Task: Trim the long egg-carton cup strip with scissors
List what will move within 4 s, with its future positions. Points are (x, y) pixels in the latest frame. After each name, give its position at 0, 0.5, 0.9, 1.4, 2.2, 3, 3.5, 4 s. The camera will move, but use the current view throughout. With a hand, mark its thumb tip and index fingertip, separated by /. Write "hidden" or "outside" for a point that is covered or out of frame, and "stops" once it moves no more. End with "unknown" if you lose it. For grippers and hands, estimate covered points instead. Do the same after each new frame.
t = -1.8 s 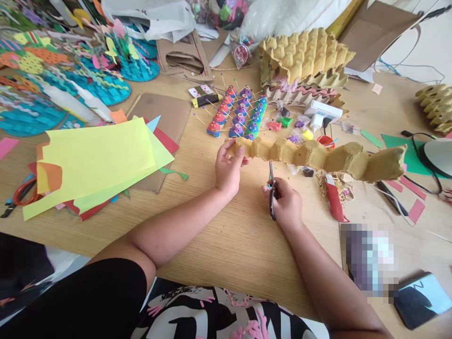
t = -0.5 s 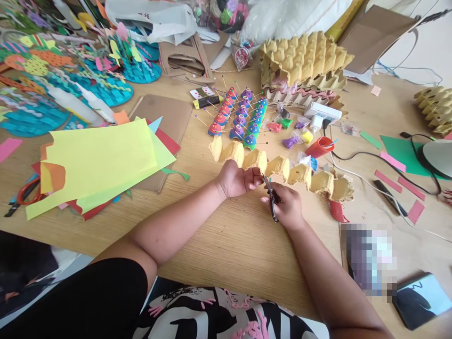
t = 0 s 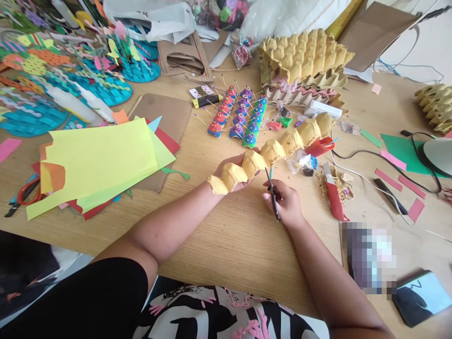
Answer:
long yellow egg-carton strip: (272, 152) (270, 142) (269, 142) (260, 143) (257, 138) (258, 140) stops
left hand: (252, 147)/(259, 147) (247, 144)/(253, 140) (251, 148)/(255, 141) (241, 139)/(256, 147) (247, 155)/(259, 148) (247, 156)/(258, 147) (246, 156)/(258, 142) (250, 153)/(258, 142)

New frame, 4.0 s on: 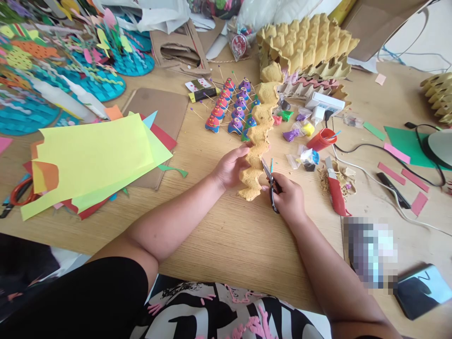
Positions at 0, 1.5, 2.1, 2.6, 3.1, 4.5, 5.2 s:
long yellow egg-carton strip: (260, 134) (265, 135) (265, 136) (263, 134) (265, 134) (268, 151) (268, 150)
black-handled scissors: (272, 182) (273, 174) (274, 175) (277, 175) stops
left hand: (249, 148)/(258, 137) (256, 148)/(261, 141) (255, 146)/(261, 140) (252, 146)/(258, 135) (250, 147)/(258, 143) (253, 145)/(260, 156) (252, 145)/(259, 156)
right hand: (262, 184)/(265, 179) (271, 177)/(273, 171) stops

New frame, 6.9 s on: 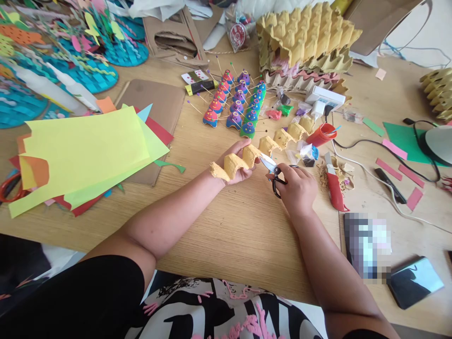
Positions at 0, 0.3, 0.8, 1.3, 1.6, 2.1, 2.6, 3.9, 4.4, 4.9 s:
long yellow egg-carton strip: (266, 146) (267, 146) (266, 144) (271, 143) (271, 143) (270, 143) (271, 134) (267, 133) stops
left hand: (251, 138)/(255, 150) (251, 139)/(255, 150) (250, 139)/(254, 150) (255, 145)/(264, 144) (256, 145)/(265, 142) (255, 144)/(264, 141) (257, 146)/(262, 139) (249, 137)/(261, 134) stops

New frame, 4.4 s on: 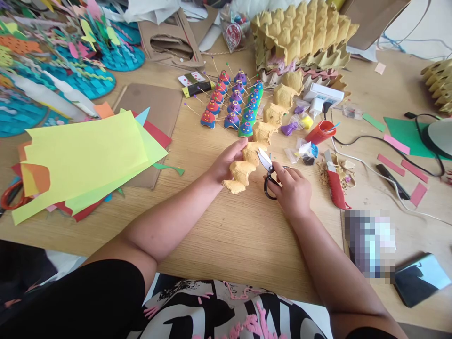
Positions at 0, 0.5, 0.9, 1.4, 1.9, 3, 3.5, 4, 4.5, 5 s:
black-handled scissors: (270, 170) (277, 169) (270, 171) (271, 171) (279, 170) (278, 168) (281, 167) stops
left hand: (247, 138)/(258, 134) (248, 138)/(258, 132) (251, 141)/(262, 138) (251, 142)/(261, 135) (247, 139)/(258, 136) (251, 141)/(260, 142) (254, 144)/(263, 144) (254, 146)/(265, 141) (254, 145)/(263, 138) (253, 143)/(259, 139)
right hand: (269, 175)/(270, 163) (271, 172)/(274, 165) (266, 176)/(269, 168) (269, 173)/(271, 166) (270, 172)/(275, 167) (269, 172)/(277, 163) stops

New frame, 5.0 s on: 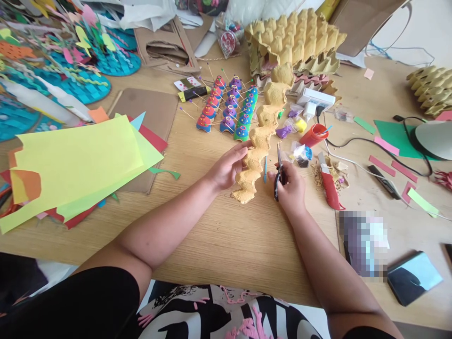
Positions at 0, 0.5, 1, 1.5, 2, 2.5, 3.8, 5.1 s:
long yellow egg-carton strip: (262, 135) (264, 135) (266, 138) (265, 138) (265, 137) (264, 139) (274, 144) (262, 156)
black-handled scissors: (279, 169) (276, 170) (277, 170) (279, 169) (279, 169) (279, 169) (287, 168) (281, 180)
left hand: (248, 147)/(254, 143) (247, 148)/(255, 140) (250, 150)/(256, 145) (253, 151)/(258, 146) (253, 150)/(259, 147) (252, 150)/(259, 148) (259, 160)/(264, 152) (255, 155)/(262, 150)
right hand: (268, 172)/(274, 168) (268, 173)/(274, 167) (271, 171)/(275, 166) (271, 171)/(277, 164) (272, 169)/(277, 164) (271, 170)/(276, 167) (277, 170)/(276, 165) (267, 175)/(273, 171)

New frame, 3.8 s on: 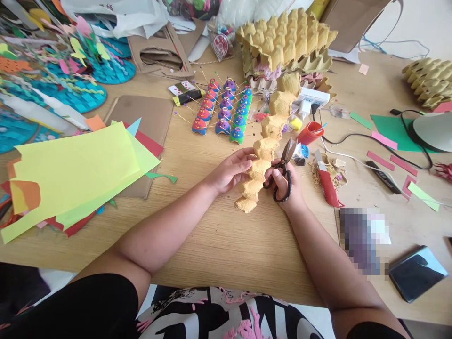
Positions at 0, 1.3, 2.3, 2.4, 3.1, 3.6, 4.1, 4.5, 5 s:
long yellow egg-carton strip: (268, 144) (257, 156) (253, 147) (253, 147) (250, 149) (250, 150) (249, 149) (250, 149) (251, 146)
black-handled scissors: (282, 168) (277, 180) (271, 172) stops
left hand: (253, 161)/(259, 152) (249, 156)/(257, 151) (245, 153)/(254, 144) (244, 153)/(254, 145) (240, 148)/(252, 145) (240, 147)/(253, 147) (239, 145)/(252, 149) (242, 148)/(251, 145) (244, 150)/(251, 144)
right hand: (272, 170)/(272, 165) (263, 175)/(269, 171) (266, 171)/(270, 169) stops

